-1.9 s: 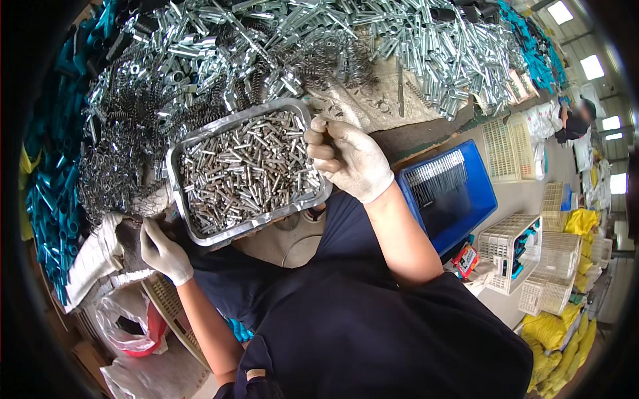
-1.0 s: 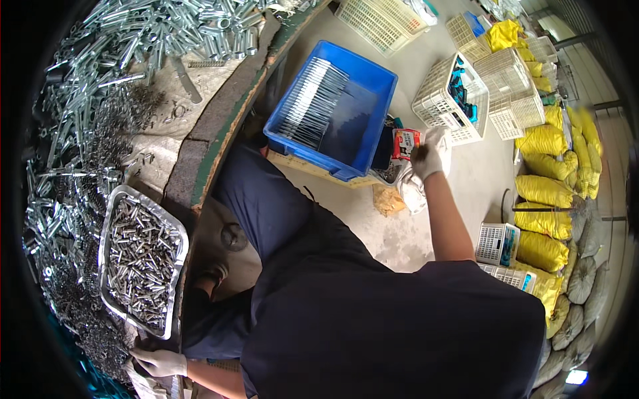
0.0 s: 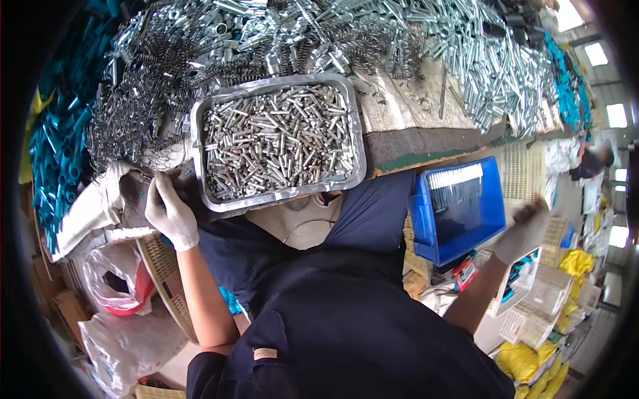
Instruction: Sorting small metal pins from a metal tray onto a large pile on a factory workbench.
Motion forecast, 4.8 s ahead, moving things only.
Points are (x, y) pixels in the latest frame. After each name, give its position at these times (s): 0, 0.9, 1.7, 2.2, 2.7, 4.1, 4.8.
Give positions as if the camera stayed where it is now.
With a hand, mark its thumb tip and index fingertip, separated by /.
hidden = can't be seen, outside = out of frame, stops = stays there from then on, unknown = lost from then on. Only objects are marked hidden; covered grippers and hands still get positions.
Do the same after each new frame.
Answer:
handful of rusty metal pins: hidden hidden hidden (234, 115) (228, 121) (281, 111) (267, 132)
left hand: (157, 174)/(174, 172) (163, 181)/(179, 176) (173, 177)/(179, 175) stops
right hand: (537, 210)/(534, 198) (295, 93)/(294, 92) (227, 115)/(224, 113) (231, 126)/(226, 116) (231, 132)/(230, 125) (285, 117)/(279, 115) (258, 139)/(254, 130)

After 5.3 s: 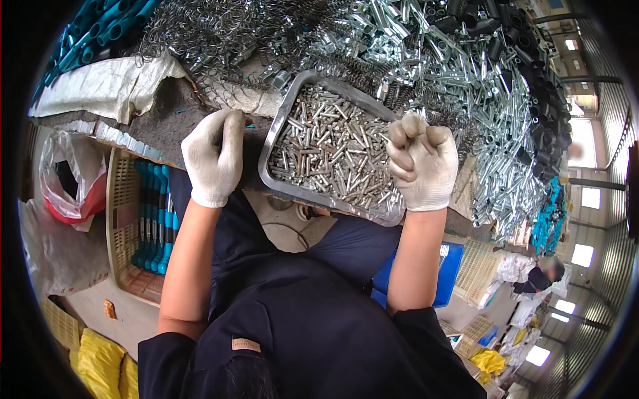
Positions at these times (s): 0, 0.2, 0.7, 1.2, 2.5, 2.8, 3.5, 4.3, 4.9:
handful of rusty metal pins: (417, 146) (394, 134) (344, 112) hidden (323, 108) hidden hidden (367, 110) (371, 114)
right hand: (429, 120)/(417, 135) (374, 114)/(360, 108) (340, 117)/(335, 107) (315, 114)/(317, 113) (319, 111)/(319, 106) (319, 111)/(320, 106) (318, 108)/(319, 108) (376, 82)/(356, 104) (321, 106)/(325, 107)

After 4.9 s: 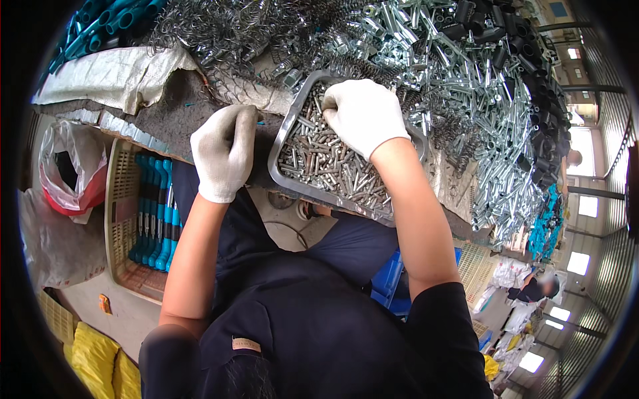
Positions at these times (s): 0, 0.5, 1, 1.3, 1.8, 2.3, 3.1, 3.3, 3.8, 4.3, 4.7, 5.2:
handful of rusty metal pins: (382, 117) (384, 120) (382, 120) (356, 116) (374, 114) (395, 113) (336, 120) (335, 120) (337, 118) (361, 109) (424, 139) (359, 151)
right hand: (331, 107)/(334, 108) (401, 79)/(359, 89) (407, 112)/(379, 118) (347, 117)/(340, 109) (331, 110)/(332, 108) (393, 89)/(390, 104) (330, 120)/(327, 118) (332, 124)/(326, 117) (329, 125)/(332, 118) (368, 106)/(359, 107) (432, 112)/(418, 132) (347, 153)/(346, 146)

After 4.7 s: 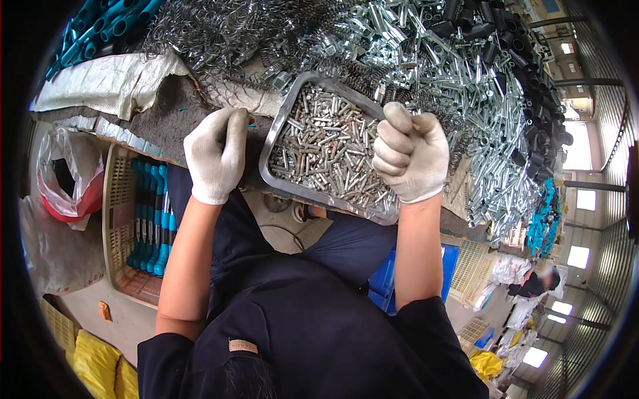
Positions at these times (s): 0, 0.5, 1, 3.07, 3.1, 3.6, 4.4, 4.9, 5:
handful of rusty metal pins: (412, 135) (349, 150) (345, 145) (410, 135) (410, 133) (362, 122) (418, 138) (375, 118) (385, 118)
right hand: (420, 107)/(405, 127) (337, 152)/(337, 146) (337, 145)/(336, 142) (414, 107)/(414, 125) (417, 107)/(417, 126) (351, 122)/(351, 119) (429, 111)/(413, 122) (361, 117)/(367, 113) (368, 114)/(371, 111)

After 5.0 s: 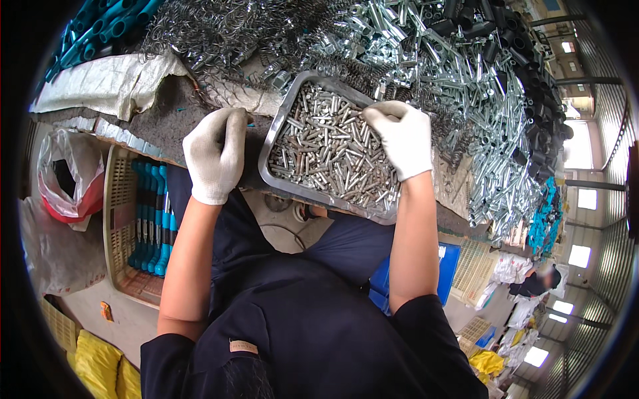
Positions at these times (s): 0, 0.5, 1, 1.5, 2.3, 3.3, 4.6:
handful of rusty metal pins: (385, 117) (418, 134) (408, 140) (307, 163) (342, 150) (324, 170) hidden
right hand: (368, 113)/(372, 110) (424, 108)/(415, 116) (416, 107)/(395, 136) (299, 168)/(301, 148) (331, 151)/(332, 142) (314, 178)/(312, 168) (315, 145)/(316, 133)

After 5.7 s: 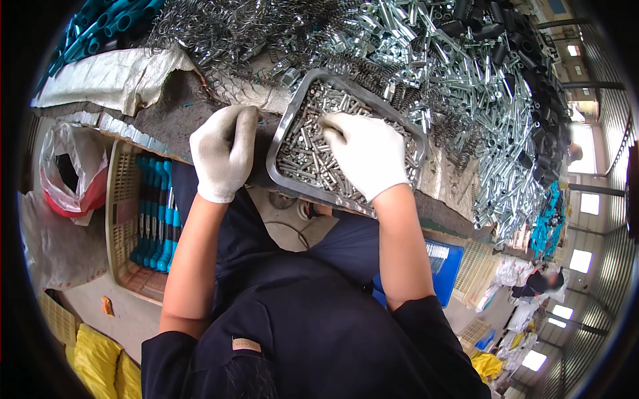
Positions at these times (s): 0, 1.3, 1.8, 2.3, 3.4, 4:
handful of rusty metal pins: hidden hidden (407, 219) (415, 184) (401, 150) (399, 153)
right hand: (331, 133)/(329, 125) (412, 228)/(414, 220) (401, 218)/(403, 210) (405, 178)/(405, 171) (399, 151)/(397, 145) (397, 156)/(394, 151)

